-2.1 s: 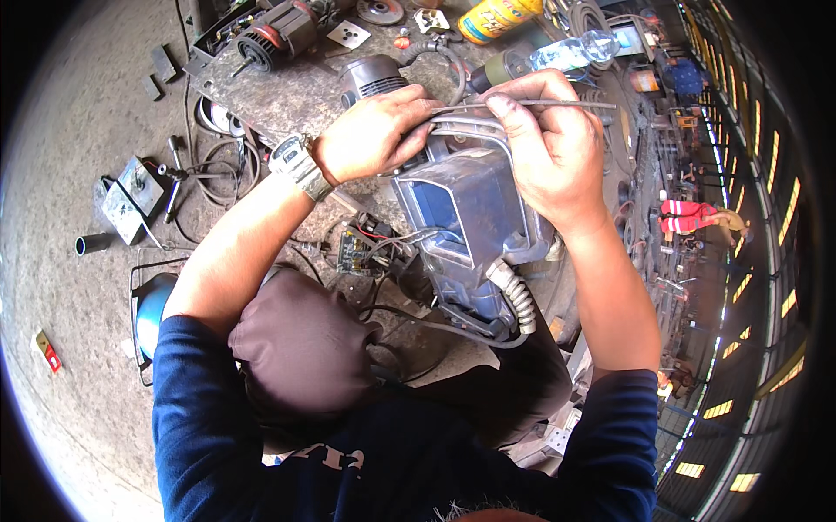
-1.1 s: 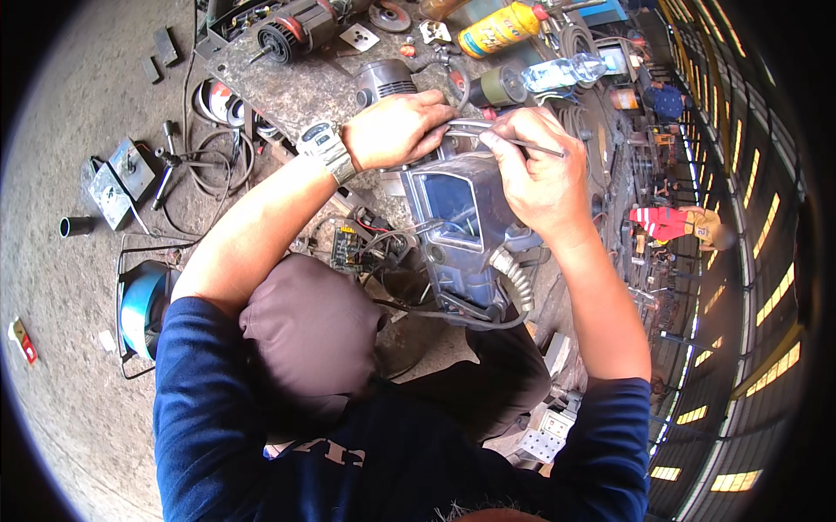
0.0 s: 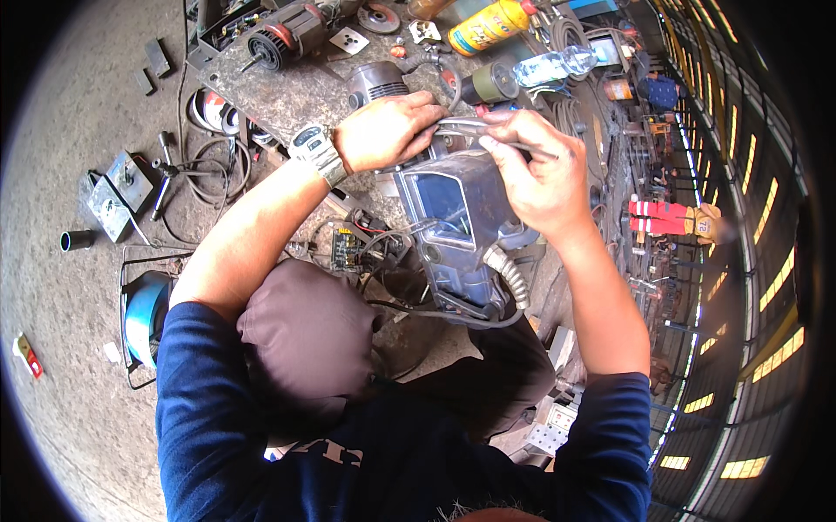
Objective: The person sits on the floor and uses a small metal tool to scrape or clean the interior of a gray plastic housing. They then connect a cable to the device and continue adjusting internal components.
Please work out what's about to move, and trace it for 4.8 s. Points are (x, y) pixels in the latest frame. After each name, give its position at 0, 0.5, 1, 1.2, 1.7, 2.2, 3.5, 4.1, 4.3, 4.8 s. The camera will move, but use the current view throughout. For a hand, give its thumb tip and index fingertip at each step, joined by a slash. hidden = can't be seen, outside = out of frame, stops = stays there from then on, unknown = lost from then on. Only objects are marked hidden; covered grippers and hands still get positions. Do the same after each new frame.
thin metal scraping tool: (502, 141) (504, 136) (500, 134) (505, 131) (503, 143) (506, 150) (510, 127) (534, 123) stops
right hand: (490, 141)/(500, 137) (491, 134)/(498, 130) (490, 134)/(493, 127) (495, 132)/(498, 125) (485, 143)/(489, 133) (481, 147)/(488, 141) (487, 127)/(498, 125) (502, 117)/(506, 118) (501, 115)/(504, 114) (498, 113)/(501, 113)

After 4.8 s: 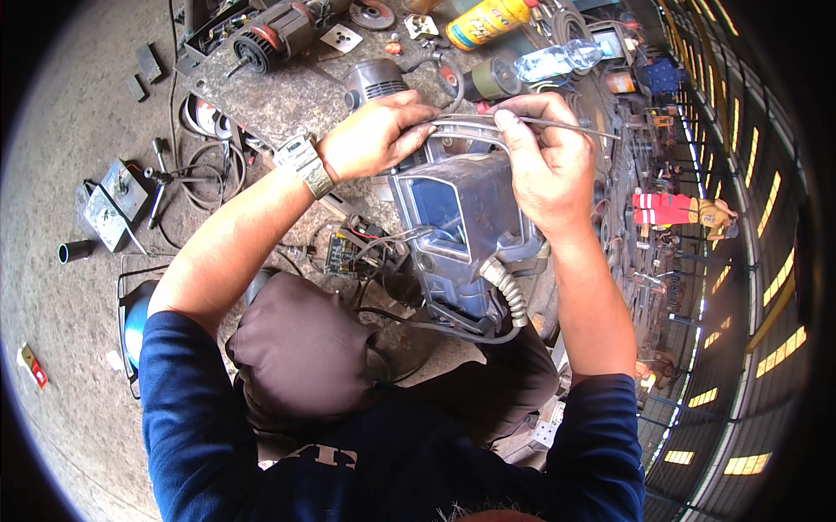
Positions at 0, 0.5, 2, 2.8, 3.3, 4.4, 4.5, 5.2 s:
thin metal scraping tool: (533, 120) (503, 127) (500, 117) (508, 120) (495, 128) (516, 127) (520, 131) (549, 188)
left hand: (426, 134)/(436, 116) (419, 143)/(429, 121) (429, 181)/(429, 127) (429, 183)/(427, 127) (429, 183)/(425, 127) (430, 183)/(433, 132) (429, 182)/(432, 132) (434, 129)/(448, 116)
right hand: (499, 114)/(503, 113) (484, 126)/(490, 124) (473, 121)/(481, 119) (475, 122)/(488, 122) (470, 128)/(481, 124) (492, 128)/(495, 125) (496, 128)/(497, 124) (532, 164)/(533, 133)

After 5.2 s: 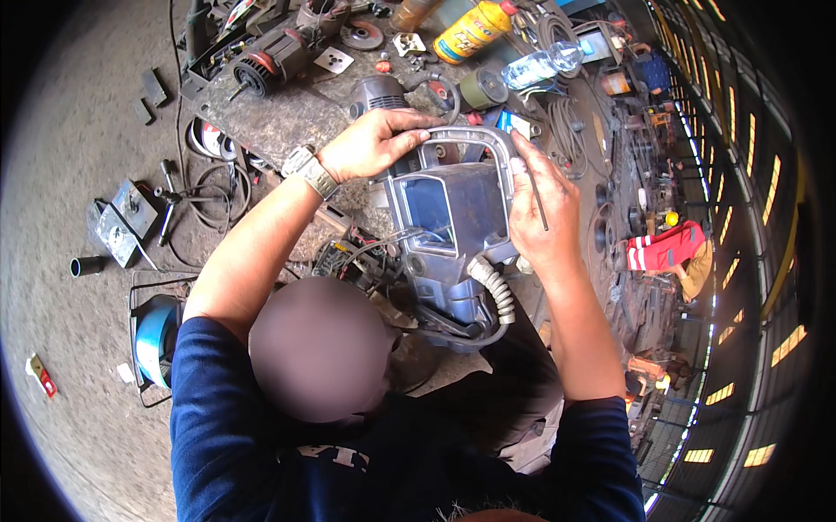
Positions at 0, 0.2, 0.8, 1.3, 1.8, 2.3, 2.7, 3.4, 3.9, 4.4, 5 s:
thin metal scraping tool: (534, 187) (545, 190) (547, 198) (547, 194) (565, 162) (508, 145) (509, 131) (509, 148) (514, 141) (515, 155) (517, 148)
left hand: (425, 140)/(438, 128) (421, 146)/(433, 127) (410, 153)/(419, 135) (412, 152)/(427, 133) (425, 149)/(441, 127) (423, 148)/(439, 132) (435, 146)/(446, 129) (430, 144)/(445, 126) (431, 143)/(446, 125) (437, 143)/(447, 127) (439, 144)/(451, 128)
right hand: (516, 165)/(515, 135) (524, 166)/(519, 137) (522, 165)/(511, 136) (518, 161)/(511, 135) (527, 154)/(526, 144) (484, 145)/(492, 139) (492, 133)/(498, 129) (491, 147)/(497, 140) (497, 142)/(500, 132) (491, 150)/(500, 147) (493, 145)/(502, 143)

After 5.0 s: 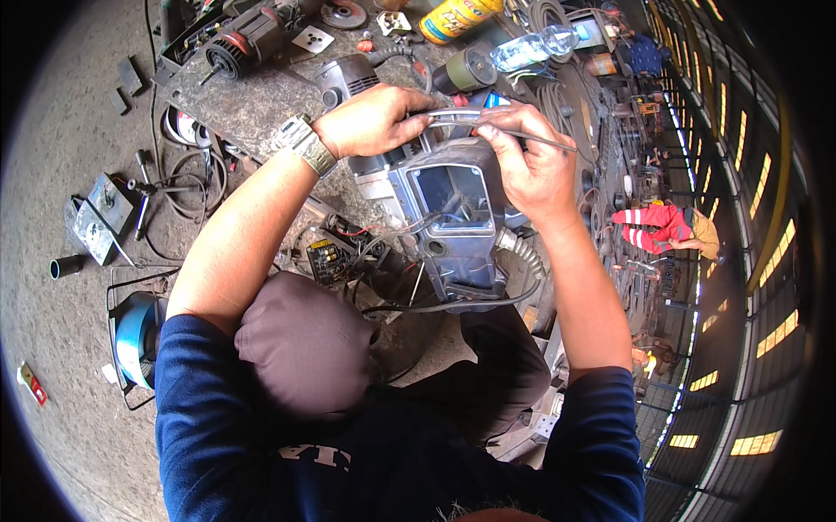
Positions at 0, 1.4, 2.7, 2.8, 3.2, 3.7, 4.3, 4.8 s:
thin metal scraping tool: (509, 132) (499, 102) (512, 115) (513, 115) (518, 113) (514, 121) (515, 126) (510, 128)
right hand: (483, 128)/(493, 126) (472, 100)/(483, 105) (490, 112)/(496, 115) (490, 114)/(495, 115) (490, 111)/(496, 111) (490, 116)/(499, 116) (487, 120)/(498, 122) (486, 123)/(501, 127)

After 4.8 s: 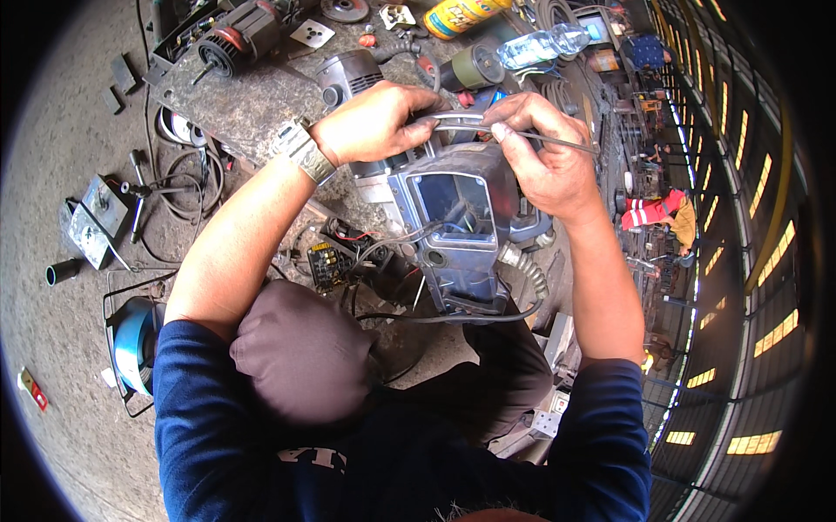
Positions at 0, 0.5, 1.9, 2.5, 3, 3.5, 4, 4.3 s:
thin metal scraping tool: (522, 134) (527, 126) (520, 137) (526, 113) (521, 118) (520, 116) (535, 133) (532, 169)
right hand: (497, 129)/(512, 134) (500, 118)/(514, 122) (490, 129)/(507, 132) (497, 112)/(507, 116) (490, 121)/(503, 120) (497, 115)/(508, 118) (529, 133)/(530, 127) (497, 157)/(504, 152)

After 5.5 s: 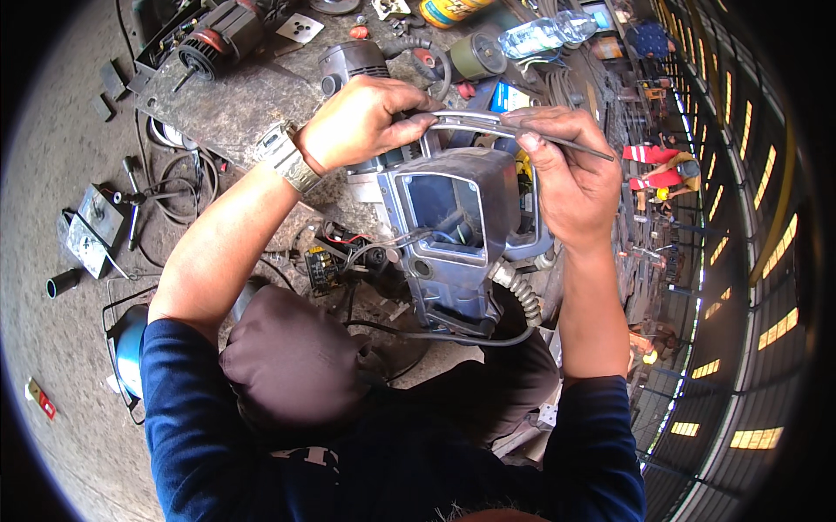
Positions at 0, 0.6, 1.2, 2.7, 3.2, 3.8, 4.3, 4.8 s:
left hand: (425, 125)/(432, 109) (424, 127)/(428, 108) (425, 127)/(431, 108) (425, 126)/(428, 106) (425, 123)/(425, 107) (407, 153)/(423, 126) (426, 186)/(425, 122) (429, 195)/(422, 124)

